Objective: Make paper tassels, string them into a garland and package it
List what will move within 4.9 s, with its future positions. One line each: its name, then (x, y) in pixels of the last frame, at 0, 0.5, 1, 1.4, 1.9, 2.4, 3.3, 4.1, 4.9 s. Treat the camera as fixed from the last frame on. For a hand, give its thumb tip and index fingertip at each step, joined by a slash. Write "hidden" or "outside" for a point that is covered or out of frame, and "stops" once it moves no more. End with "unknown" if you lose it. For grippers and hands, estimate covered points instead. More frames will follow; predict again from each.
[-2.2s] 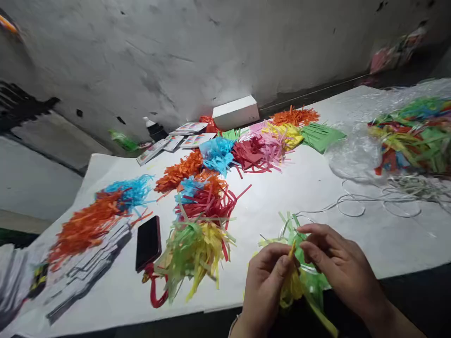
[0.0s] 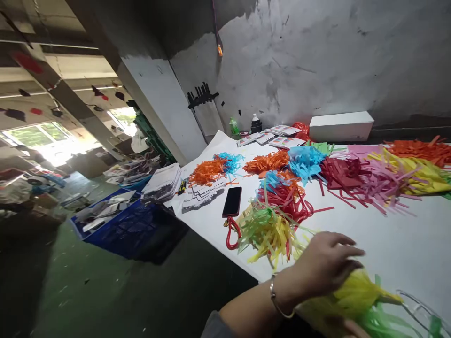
yellow paper tassel: (347, 299) (409, 231) stops
pink paper tassel: hidden hidden hidden (259, 200) (286, 192) (247, 149) (370, 294) (384, 291) (357, 322)
light green paper tassel: (257, 228) (255, 223) (252, 228) (247, 224) (249, 222) stops
metal needle: hidden hidden (302, 244) (312, 235) (324, 223) (337, 210) hidden hidden (370, 291)
white string: (419, 306) (379, 267) (354, 242) (340, 228) (340, 236) (341, 244) outside stops
left hand: (365, 268)/(363, 255) (252, 214)/(257, 216) (262, 214)/(269, 219) (244, 228)/(251, 232) (274, 201)/(280, 195) (241, 126)/(245, 125) (371, 283)/(361, 253) (304, 327)/(321, 303) (350, 284)/(357, 288)

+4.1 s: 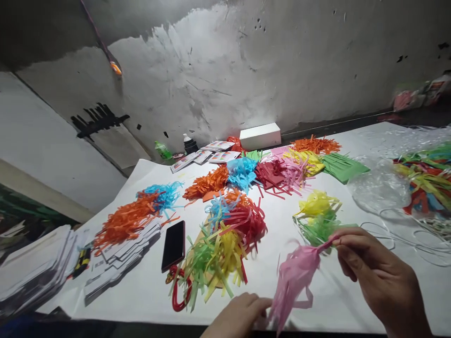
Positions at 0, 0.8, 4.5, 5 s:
pink paper tassel: (296, 275) (294, 313) (299, 294) (299, 294)
red paper tassel: (248, 220) (248, 220) (285, 305) (286, 305)
metal needle: hidden (297, 275) hidden (287, 260)
left hand: outside/(277, 309) (287, 277)/(293, 276) (276, 262)/(279, 266) (276, 262)/(281, 268)
right hand: (340, 245)/(333, 250) (303, 288)/(297, 297) unknown

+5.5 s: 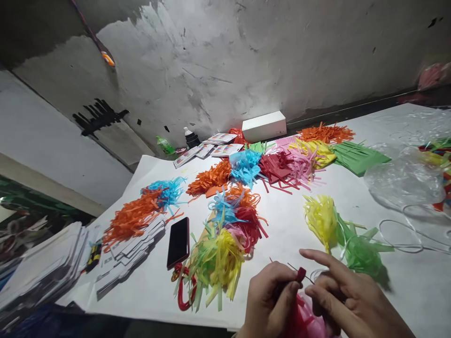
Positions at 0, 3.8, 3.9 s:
red paper tassel: (294, 315) (360, 216) (360, 216)
blue paper tassel: (225, 207) (283, 275) (284, 276)
metal needle: (304, 276) (302, 259) (305, 262)
left hand: (295, 287)/(304, 285) (304, 272)/(301, 270) (302, 273)/(305, 271)
right hand: (308, 284)/(295, 262) (306, 267)/(300, 268) (306, 267)/(298, 260)

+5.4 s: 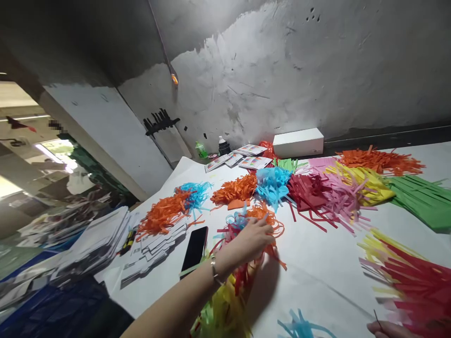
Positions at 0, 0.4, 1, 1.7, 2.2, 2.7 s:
orange paper tassel: (264, 220) (263, 195) outside hidden hidden hidden
left hand: (267, 241)/(268, 248) (250, 171)/(258, 171) outside outside outside outside

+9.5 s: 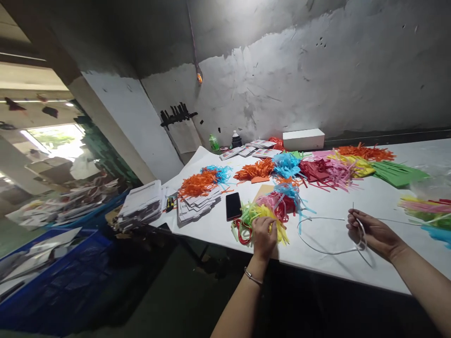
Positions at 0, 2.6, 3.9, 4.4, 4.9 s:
light green paper tassel: (249, 216) (255, 200) (323, 229) (325, 253) (322, 254)
metal needle: (353, 207) (341, 210) hidden hidden hidden
white string: (342, 246) (348, 228) (365, 200) hidden hidden
left hand: (273, 223)/(278, 222) (260, 191)/(258, 187) (311, 221)/(314, 213) (329, 229)/(326, 233) (328, 233)/(324, 234)
right hand: (351, 215)/(351, 212) (343, 214)/(340, 220) (350, 219)/(339, 217) unknown

